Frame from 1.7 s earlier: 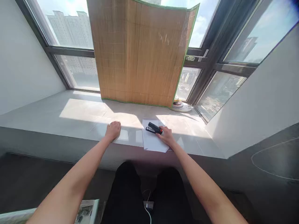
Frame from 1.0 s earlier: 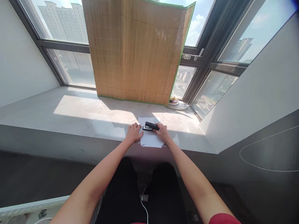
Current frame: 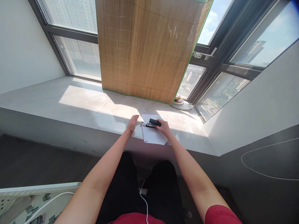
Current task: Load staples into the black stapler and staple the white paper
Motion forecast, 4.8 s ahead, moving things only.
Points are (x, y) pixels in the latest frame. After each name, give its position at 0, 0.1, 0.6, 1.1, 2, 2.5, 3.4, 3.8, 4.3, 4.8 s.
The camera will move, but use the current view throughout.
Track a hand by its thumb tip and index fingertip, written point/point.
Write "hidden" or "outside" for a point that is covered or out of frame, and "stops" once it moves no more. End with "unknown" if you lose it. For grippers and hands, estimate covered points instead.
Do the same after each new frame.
black stapler: (154, 123) (153, 121) (133, 124) (136, 122) (155, 125) stops
short silver staple strips: hidden hidden hidden (128, 123) (128, 124) (146, 115) (172, 114) stops
left hand: (136, 116)/(139, 116) (126, 116)/(132, 113) (120, 118)/(130, 113) (121, 118)/(129, 113) (121, 117)/(130, 113) (129, 117)/(128, 121) (131, 117)/(128, 121) (133, 111)/(134, 110) (135, 112)/(134, 113) (137, 117)/(136, 118)
right hand: (154, 125)/(154, 121) (153, 123)/(153, 120) (138, 126)/(133, 126) (140, 126)/(135, 126) (127, 124)/(125, 124) (146, 115)/(147, 114) (173, 121)/(172, 123) (172, 125)/(171, 126) (172, 125)/(171, 126) (155, 127)/(157, 124)

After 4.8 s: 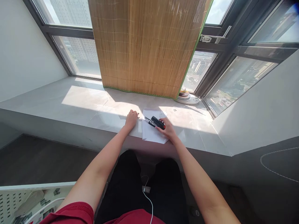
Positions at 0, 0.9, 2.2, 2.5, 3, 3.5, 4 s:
silver staple strip: (138, 114) (147, 117) (148, 119) hidden hidden hidden hidden
left hand: (138, 114)/(136, 116) (146, 117)/(148, 117) (147, 119)/(149, 120) (147, 119)/(150, 120) (150, 126)/(151, 119) (142, 114)/(143, 116) (149, 113)/(150, 114)

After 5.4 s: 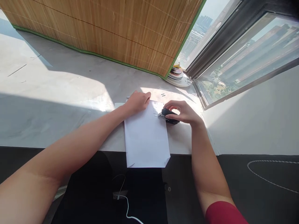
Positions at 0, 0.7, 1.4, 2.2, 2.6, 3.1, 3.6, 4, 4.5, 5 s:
black stapler: (170, 116) (165, 108) (163, 109) (161, 110) (165, 108) (147, 104) (142, 110) (141, 109) (163, 117) (163, 117)
white paper: (146, 132) (145, 129) (145, 128) (145, 128) (143, 127) (143, 124) (104, 122) stops
left hand: (147, 101)/(148, 103) (155, 118)/(154, 110) (154, 117)/(153, 109) (154, 117)/(153, 109) (152, 117)/(151, 109) (140, 72)/(129, 89) (105, 51)/(112, 76) (105, 55)/(111, 78) (116, 60)/(121, 73) (122, 73)/(121, 85)
right hand: (165, 116)/(163, 111) (162, 109)/(160, 106) (159, 109)/(157, 107) (158, 110)/(155, 109) (164, 114)/(163, 109) (146, 108)/(152, 109) (170, 112)/(175, 120) (140, 116)/(140, 105) (182, 112)/(178, 117) (181, 115)/(178, 119)

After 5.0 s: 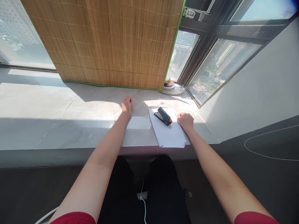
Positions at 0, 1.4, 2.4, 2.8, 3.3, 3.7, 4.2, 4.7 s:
black stapler: (164, 116) (164, 116) (164, 116) (164, 116) (164, 116) (118, 121) (143, 122) (144, 122)
white paper: (167, 127) (167, 127) (167, 127) (167, 127) (167, 127) (167, 127) (149, 131) (149, 130)
left hand: (131, 94)/(131, 101) (104, 120)/(96, 115) (90, 120)/(88, 114) (90, 120)/(88, 114) (90, 120)/(88, 114) (89, 120)/(88, 114) (89, 120)/(88, 114) (124, 125)/(124, 120)
right hand: (180, 116)/(179, 120) (154, 109)/(153, 106) (156, 110)/(155, 113) (170, 114)/(169, 116) (170, 114)/(168, 118) (120, 122)/(122, 117) (144, 124)/(146, 123) (144, 124)/(149, 123)

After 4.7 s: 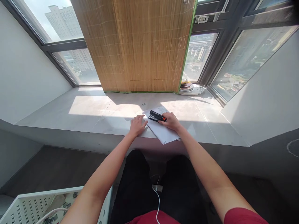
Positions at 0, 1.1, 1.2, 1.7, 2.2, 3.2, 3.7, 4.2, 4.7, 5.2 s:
black stapler: (157, 117) (158, 120) (158, 120) (156, 119) (132, 123) (159, 122) stops
white paper: (163, 126) (154, 125) stops
silver staple strip: hidden hidden hidden hidden (125, 122) (126, 122) (136, 112) (175, 103) hidden hidden
left hand: (143, 121)/(143, 117) (141, 119)/(145, 119) (141, 118)/(144, 119) (133, 116)/(137, 112) (119, 118)/(128, 111) (120, 118)/(127, 112) (127, 116)/(130, 117) (133, 117)/(133, 121) (133, 117)/(133, 120) (141, 106)/(142, 104)
right hand: (159, 120)/(164, 120) (165, 117)/(166, 123) (165, 118)/(166, 123) (157, 121)/(157, 118) (134, 124)/(129, 126) (132, 123)/(128, 123) (138, 112)/(137, 115) (176, 104)/(174, 105) (175, 112)/(174, 109) (175, 111)/(175, 109)

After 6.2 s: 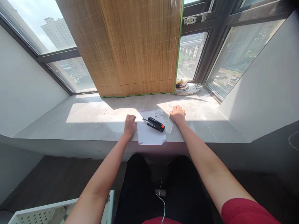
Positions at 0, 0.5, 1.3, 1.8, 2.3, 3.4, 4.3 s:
black stapler: (156, 124) (156, 124) (155, 124) (157, 123) (159, 123) (172, 114) (171, 114)
white paper: (151, 128) (151, 128) (151, 128) (151, 128) (151, 128) (154, 126) (159, 130)
short silver staple strips: (135, 118) (143, 118) (146, 123) hidden hidden hidden hidden
left hand: (135, 118)/(137, 119) (141, 120)/(145, 118) (144, 124)/(146, 123) (146, 124)/(147, 124) (149, 127)/(147, 122) (147, 119)/(147, 118) (153, 112)/(155, 111)
right hand: (173, 112)/(172, 110) (157, 123)/(157, 119) (157, 127)/(155, 123) (159, 125)/(156, 121) (160, 125)/(158, 121) (175, 114)/(173, 112) (175, 115)/(170, 111)

